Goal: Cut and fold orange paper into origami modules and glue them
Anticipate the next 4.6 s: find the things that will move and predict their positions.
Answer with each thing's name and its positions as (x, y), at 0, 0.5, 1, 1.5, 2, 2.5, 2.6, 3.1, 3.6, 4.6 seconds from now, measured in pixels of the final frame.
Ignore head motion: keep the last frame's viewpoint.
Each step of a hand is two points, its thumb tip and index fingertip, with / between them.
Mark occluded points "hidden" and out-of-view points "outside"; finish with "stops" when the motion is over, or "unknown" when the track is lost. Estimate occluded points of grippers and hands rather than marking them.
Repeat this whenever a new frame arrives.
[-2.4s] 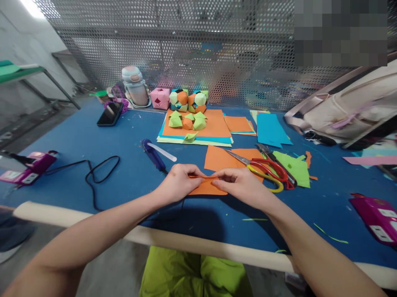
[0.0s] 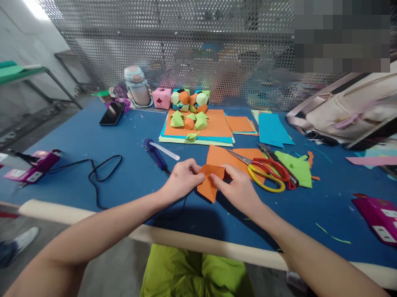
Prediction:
right hand: (213, 175)/(216, 178) (215, 175)/(218, 178) (217, 179)/(205, 173) (214, 174)/(212, 173) (215, 171)/(214, 160) (215, 180)/(203, 170) (214, 181)/(203, 169) (210, 175)/(206, 165) (210, 174)/(206, 172) (211, 172)/(206, 177)

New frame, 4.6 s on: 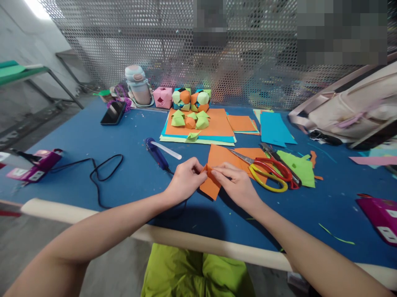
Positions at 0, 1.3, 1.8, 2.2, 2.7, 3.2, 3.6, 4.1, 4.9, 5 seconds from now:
left hand: (206, 173)/(201, 175) (208, 174)/(202, 177) (211, 175)/(203, 176) (206, 173)/(199, 175) (210, 173)/(210, 168) (207, 170)/(214, 173) (213, 172)/(217, 174) (208, 170)/(211, 175) (210, 167)/(211, 163) (207, 162)/(208, 157)
right hand: (213, 172)/(207, 177) (215, 171)/(210, 178) (216, 174)/(210, 176) (212, 177)/(204, 174) (214, 173)/(206, 174) (213, 174)/(207, 175) (217, 169)/(212, 172) (215, 172)/(210, 176) (217, 169)/(214, 172) (218, 168)/(214, 171)

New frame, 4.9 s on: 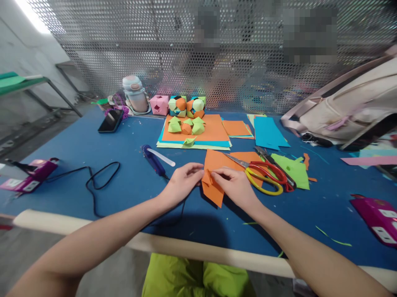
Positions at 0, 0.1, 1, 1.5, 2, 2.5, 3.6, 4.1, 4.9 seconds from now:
folded orange origami paper: (212, 188) (213, 188) (210, 198) (208, 205) (206, 208) (202, 201) (209, 205) (207, 199) (207, 190)
left hand: (205, 172)/(207, 169) (202, 167)/(204, 162) (209, 180)/(204, 180) (210, 189)/(206, 191) (210, 191)/(209, 190) (198, 178)/(200, 177) (208, 195)/(206, 198) (197, 173)/(197, 179) (205, 179)/(200, 178)
right hand: (213, 174)/(210, 177) (214, 173)/(210, 176) (210, 179)/(206, 177) (212, 191)/(209, 194) (225, 188)/(228, 198) (203, 214)/(194, 210) (211, 193)/(211, 200) (237, 165)/(241, 179) (209, 180)/(207, 179)

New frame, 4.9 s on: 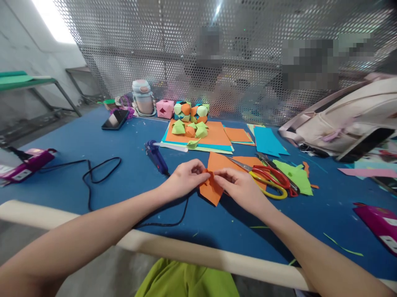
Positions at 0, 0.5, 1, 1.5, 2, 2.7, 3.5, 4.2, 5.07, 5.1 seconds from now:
folded orange origami paper: (211, 189) (204, 185) (209, 185) (207, 184) (208, 190) (209, 194) (208, 192) (207, 195) stops
left hand: (210, 175)/(205, 176) (210, 174)/(213, 176) (207, 182)/(212, 170) (211, 175)/(214, 179) (211, 182)/(212, 190) (206, 181)/(213, 188) (206, 186)/(213, 187) (208, 184)/(212, 189) stops
right hand: (215, 177)/(212, 177) (215, 179)/(212, 179) (216, 174)/(217, 181) (215, 175)/(217, 183) (215, 176)/(214, 183) (214, 179)/(214, 188) stops

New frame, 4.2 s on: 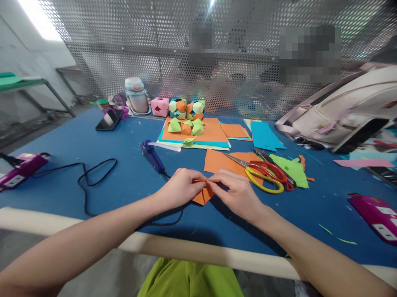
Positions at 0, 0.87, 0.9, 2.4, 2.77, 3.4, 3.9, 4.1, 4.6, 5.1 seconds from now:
left hand: (205, 183)/(209, 188) (205, 182)/(209, 189) (205, 182)/(209, 189) (205, 180)/(199, 182) (207, 182)/(199, 182) (205, 182)/(199, 183) (205, 185)/(199, 184) (206, 185)/(200, 185) (204, 179)/(203, 183) (203, 175)/(200, 178)
right hand: (210, 181)/(208, 187) (209, 180)/(208, 188) (209, 180)/(208, 188) (211, 176)/(206, 178) (209, 176)/(207, 180) (210, 176)/(205, 179) (210, 178)/(204, 181) (210, 178)/(205, 182) (209, 178)/(205, 174) (211, 175)/(211, 184)

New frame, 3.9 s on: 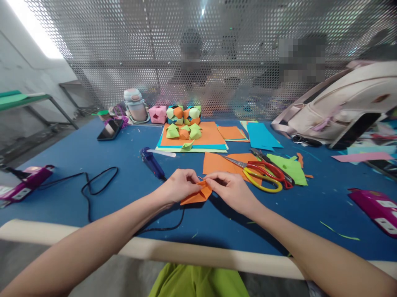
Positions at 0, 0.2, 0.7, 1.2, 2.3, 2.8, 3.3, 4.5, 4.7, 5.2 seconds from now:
folded orange origami paper: (200, 193) (200, 193) (200, 194) (202, 188) (203, 189) (205, 189) (207, 190) (208, 184) (204, 172) (205, 177)
left hand: (204, 187)/(198, 187) (205, 188)/(199, 188) (202, 182)/(201, 186) (201, 178)/(199, 181) (198, 177)/(197, 186) (202, 176)/(204, 181) (201, 179)/(198, 184) (201, 182)/(197, 182) (198, 173)/(192, 175) (205, 180)/(204, 173)
right hand: (207, 180)/(203, 184) (208, 181)/(204, 185) (206, 181)/(203, 177) (209, 178)/(209, 186) (208, 178)/(204, 183) (207, 179)/(206, 187) (206, 179)/(203, 183) (208, 175)/(207, 178) (207, 171)/(211, 162) (210, 176)/(209, 175)

